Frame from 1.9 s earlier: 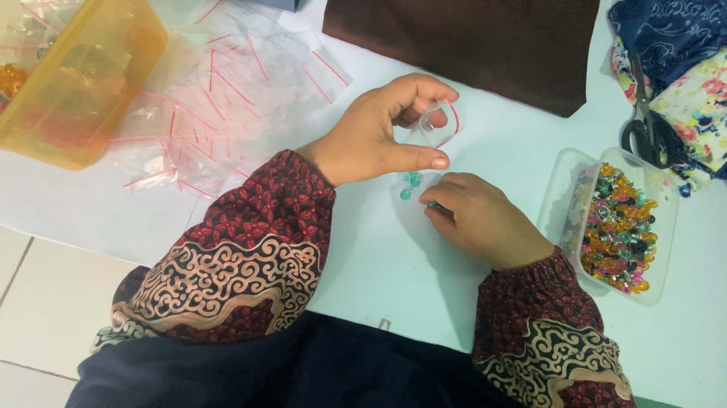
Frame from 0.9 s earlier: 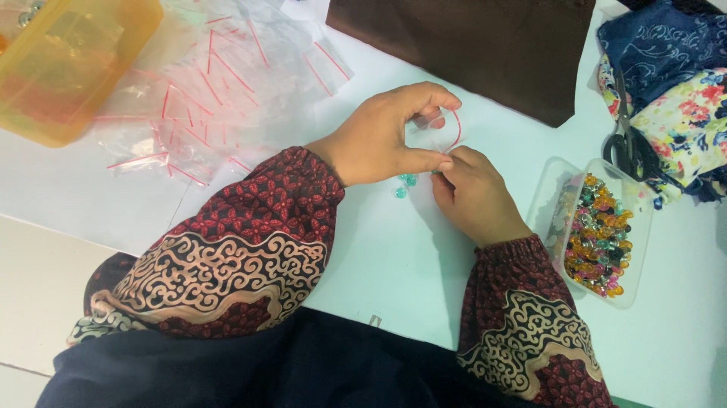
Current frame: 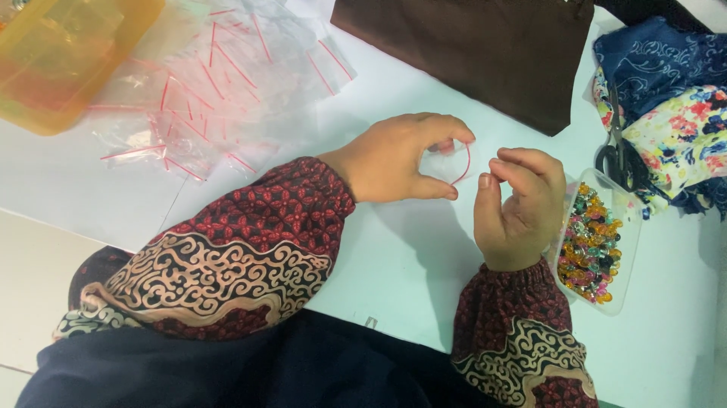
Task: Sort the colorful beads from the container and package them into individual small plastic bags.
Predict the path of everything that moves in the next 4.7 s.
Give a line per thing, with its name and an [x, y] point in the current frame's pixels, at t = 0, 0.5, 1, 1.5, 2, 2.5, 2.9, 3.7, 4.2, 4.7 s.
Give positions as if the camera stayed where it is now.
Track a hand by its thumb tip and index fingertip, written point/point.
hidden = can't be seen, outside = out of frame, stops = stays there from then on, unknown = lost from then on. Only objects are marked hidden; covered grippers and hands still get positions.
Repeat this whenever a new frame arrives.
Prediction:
small clear zip bag with red strip: [449, 162] [460, 136] [442, 103] [440, 99] [440, 109] [451, 172] [408, 49] [435, 107] [446, 170] [414, 69]
pair of teal beads: [402, 191] [402, 191] [402, 191] [402, 191] [402, 191] [402, 191] [402, 191] [451, 183] [490, 177] hidden
left hand: [451, 193]/[466, 141] [470, 176]/[478, 115] [457, 136]/[455, 84] [455, 131]/[453, 81] [451, 146]/[451, 92] [447, 197]/[470, 151] [431, 78]/[415, 30] [448, 139]/[447, 89] [449, 199]/[466, 152] [440, 96]/[426, 45]
right hand: [489, 170]/[492, 160] [416, 194]/[427, 211] [416, 188]/[401, 178] [420, 195]/[403, 187] [453, 176]/[445, 168] [482, 173]/[470, 175] [457, 169]/[451, 166] [413, 210]/[397, 205] [489, 178]/[486, 185] [475, 178]/[467, 175]

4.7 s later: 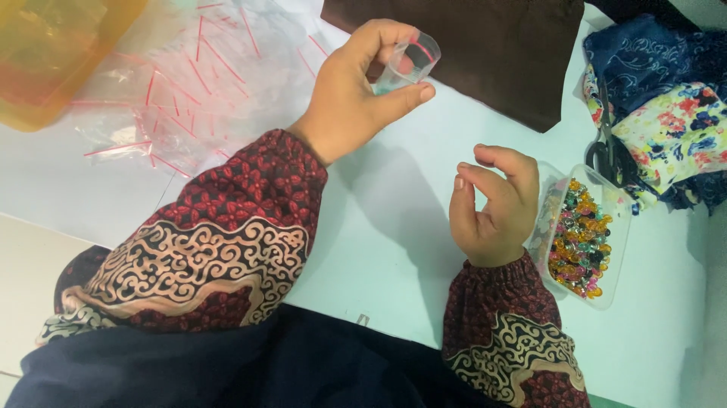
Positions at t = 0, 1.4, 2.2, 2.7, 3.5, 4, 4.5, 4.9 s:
small clear zip bag with red strip: [407, 62] [466, 149] [475, 138] [477, 132] [470, 125] [469, 121] [474, 130] [481, 128]
left hand: [432, 89]/[418, 38] [448, 152]/[448, 145] [447, 155]/[446, 146] [451, 146]/[451, 144] [446, 151]/[435, 149] [441, 157]/[441, 146] [442, 138]/[451, 143] [441, 158]/[442, 151]
right hand: [468, 172]/[460, 169] [478, 150]/[477, 152] [468, 149]/[464, 154] [447, 167]/[459, 154] [443, 170]/[462, 146] [449, 166]/[466, 145] [460, 158]/[473, 138] [460, 157]/[474, 137]

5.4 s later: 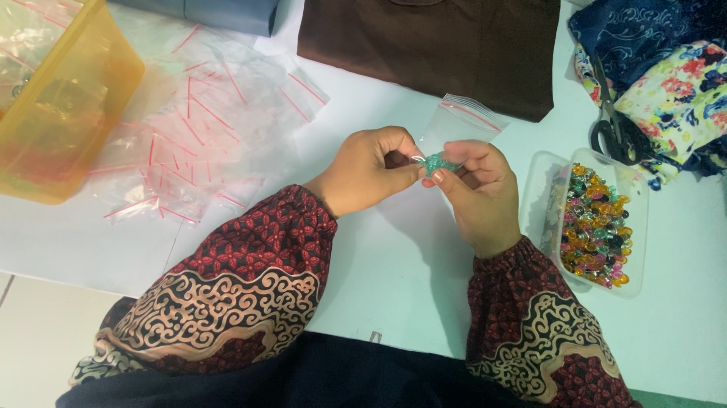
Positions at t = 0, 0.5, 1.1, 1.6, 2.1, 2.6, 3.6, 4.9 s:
small clear zip bag with red strip: [457, 136] [449, 149] [444, 154] [436, 158] [441, 165] [436, 169] [430, 175] [428, 170]
left hand: [416, 170]/[417, 164] [425, 169]/[427, 158] [422, 157]/[428, 156] [414, 157]/[425, 152] [421, 165]/[428, 160] [423, 163]/[429, 160] [408, 170]/[417, 164] [414, 150]/[417, 151]
right hand: [435, 173]/[448, 152] [433, 173]/[438, 160] [437, 164]/[439, 172] [441, 166]/[440, 161] [436, 166]/[434, 161] [434, 175]/[434, 168] [434, 174]/[427, 175] [452, 161]/[450, 159]

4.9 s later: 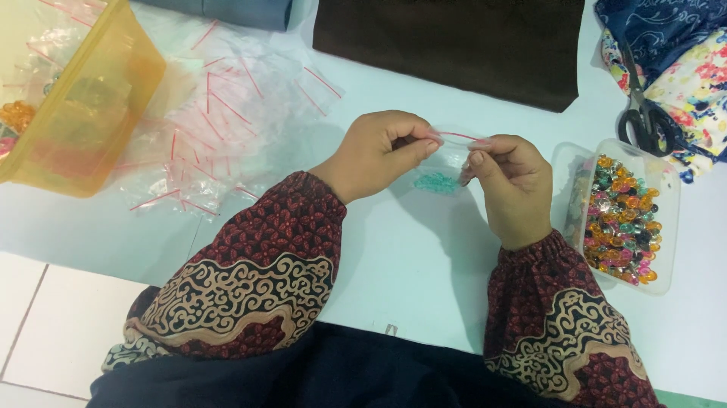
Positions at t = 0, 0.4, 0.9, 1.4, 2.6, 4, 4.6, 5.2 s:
small clear zip bag with red strip: [448, 161] [447, 161] [448, 162] [448, 167] [430, 159] [432, 168] [421, 189] [416, 222]
left hand: [434, 141]/[437, 141] [435, 142]/[438, 138] [433, 144]/[437, 146] [432, 152]/[432, 159] [411, 133]/[421, 113] [406, 183]/[411, 182] [391, 211]/[402, 201] [380, 247]/[398, 232]
right hand: [472, 151]/[470, 149] [478, 153]/[475, 152] [482, 153]/[483, 153] [481, 160]/[483, 165] [480, 149]/[477, 137] [431, 200]/[431, 177] [426, 224]/[426, 202] [421, 264]/[421, 227]

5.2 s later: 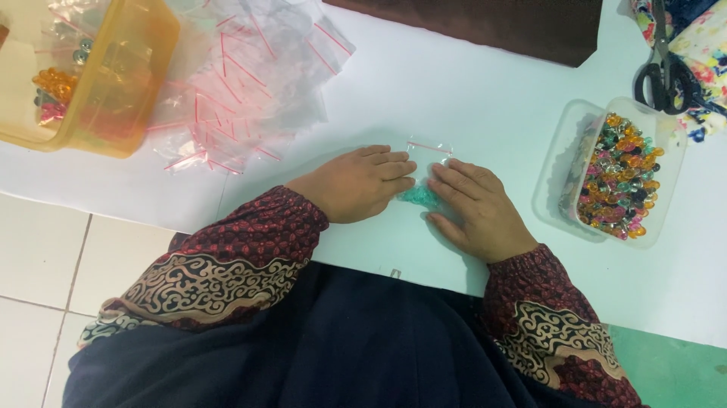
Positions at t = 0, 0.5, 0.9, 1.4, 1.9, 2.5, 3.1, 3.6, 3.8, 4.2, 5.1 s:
small clear zip bag with red strip: [425, 173] [425, 173] [425, 174] [412, 177] [403, 200] [369, 161] [394, 145] [85, 86] [85, 86] hidden hidden
left hand: [390, 197]/[407, 183] [390, 196]/[411, 181] [391, 197]/[406, 184] [389, 188]/[392, 194] [397, 177]/[409, 161] [333, 174]/[347, 173] [358, 124]/[358, 98] [252, 273]/[257, 261] [357, 282]/[351, 259] [434, 272]/[428, 247] [558, 228]/[548, 228]
right hand: [428, 213]/[429, 178] [420, 222]/[425, 170] [424, 214]/[435, 167] [437, 157]/[444, 129] [404, 174]/[412, 180] [395, 143]/[395, 147] [413, 125]/[409, 107] [223, 186]/[219, 181] [341, 221]/[344, 216] [443, 223]/[439, 226] [674, 171]/[665, 155]

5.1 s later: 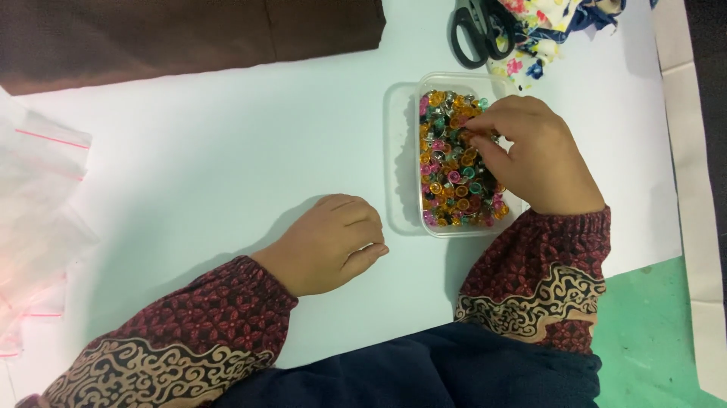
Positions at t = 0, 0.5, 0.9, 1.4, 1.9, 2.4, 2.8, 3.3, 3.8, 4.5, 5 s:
left hand: [383, 247]/[378, 247] [382, 243]/[377, 244] [443, 185]/[432, 188] [445, 176]/[430, 181] [233, 235]/[223, 239] [233, 231]/[222, 240] [269, 264]/[260, 231] [447, 161]/[440, 178] [424, 157]/[423, 168] [419, 153]/[435, 165] [223, 205]/[229, 211]
right hand: [475, 138]/[463, 123] [471, 137]/[459, 133] [480, 126]/[465, 121] [465, 122]/[452, 120] [279, 248]/[263, 252] [242, 235]/[238, 234] [299, 262]/[285, 263] [473, 160]/[473, 170] [447, 169]/[469, 175] [481, 147]/[498, 169] [297, 276]/[292, 275]

